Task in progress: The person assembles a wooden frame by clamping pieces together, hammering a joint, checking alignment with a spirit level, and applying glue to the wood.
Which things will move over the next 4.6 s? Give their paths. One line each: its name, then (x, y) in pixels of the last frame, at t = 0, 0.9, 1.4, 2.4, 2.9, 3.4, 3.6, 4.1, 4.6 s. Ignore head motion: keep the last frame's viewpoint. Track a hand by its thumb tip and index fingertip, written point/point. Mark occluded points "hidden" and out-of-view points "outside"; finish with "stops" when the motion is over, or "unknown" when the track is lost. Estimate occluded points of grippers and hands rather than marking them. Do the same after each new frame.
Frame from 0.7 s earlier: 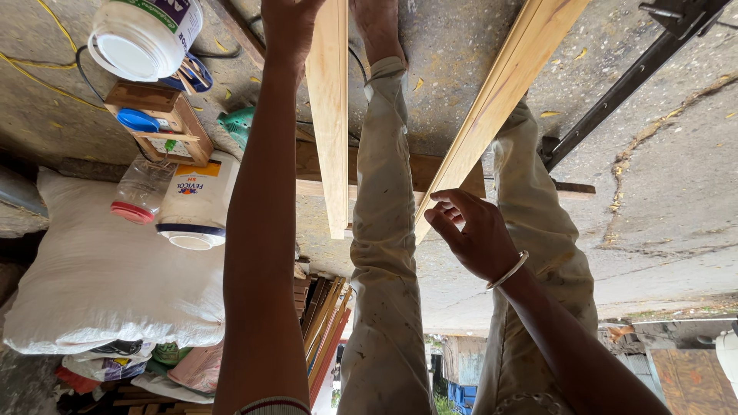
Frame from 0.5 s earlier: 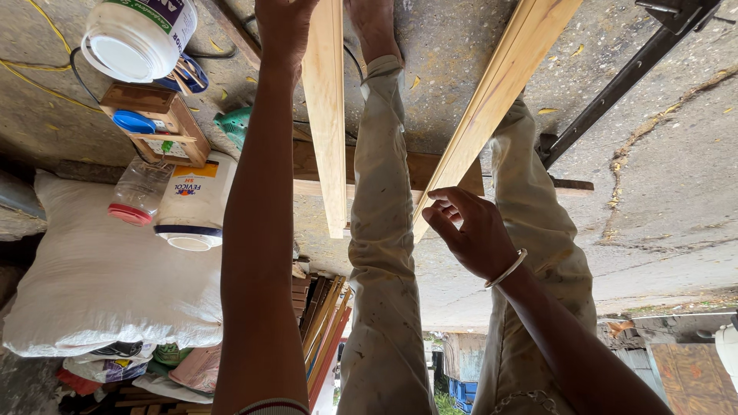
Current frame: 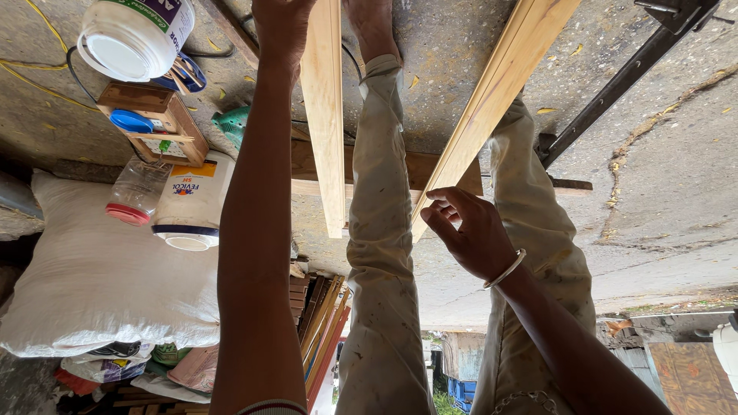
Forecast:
left hand: outside (295, 30)/(307, 32) (294, 33)/(316, 49) (295, 35)/(319, 56) (294, 33)/(319, 53) (295, 34)/(320, 51) (291, 37)/(315, 60) (257, 33)/(290, 45) (261, 36)/(286, 50)
right hand: (425, 212)/(429, 198) (536, 43)/(531, 38) (528, 43)/(523, 44) (527, 46)/(526, 44) (525, 46)/(529, 43) (527, 49)/(537, 38) stops

